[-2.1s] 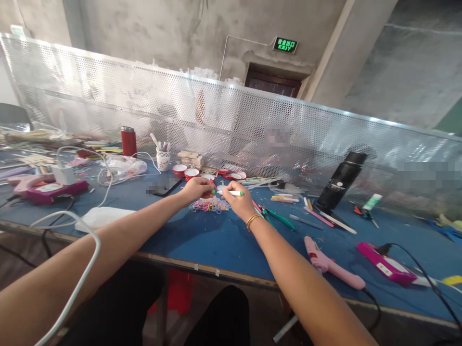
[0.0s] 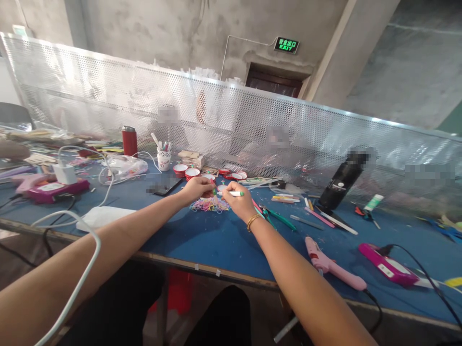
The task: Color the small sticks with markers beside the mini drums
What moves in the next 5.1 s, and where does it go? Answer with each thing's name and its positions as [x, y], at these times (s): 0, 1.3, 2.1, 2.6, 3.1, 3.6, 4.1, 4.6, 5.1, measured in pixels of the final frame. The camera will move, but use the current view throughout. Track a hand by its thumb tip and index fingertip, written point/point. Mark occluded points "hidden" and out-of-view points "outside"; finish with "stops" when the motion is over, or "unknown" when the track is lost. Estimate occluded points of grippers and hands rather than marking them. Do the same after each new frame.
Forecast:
left hand: [218, 186]/[216, 188] [219, 193]/[214, 195] [221, 195]/[217, 196] [219, 192]/[217, 194] [216, 186]/[213, 188] stops

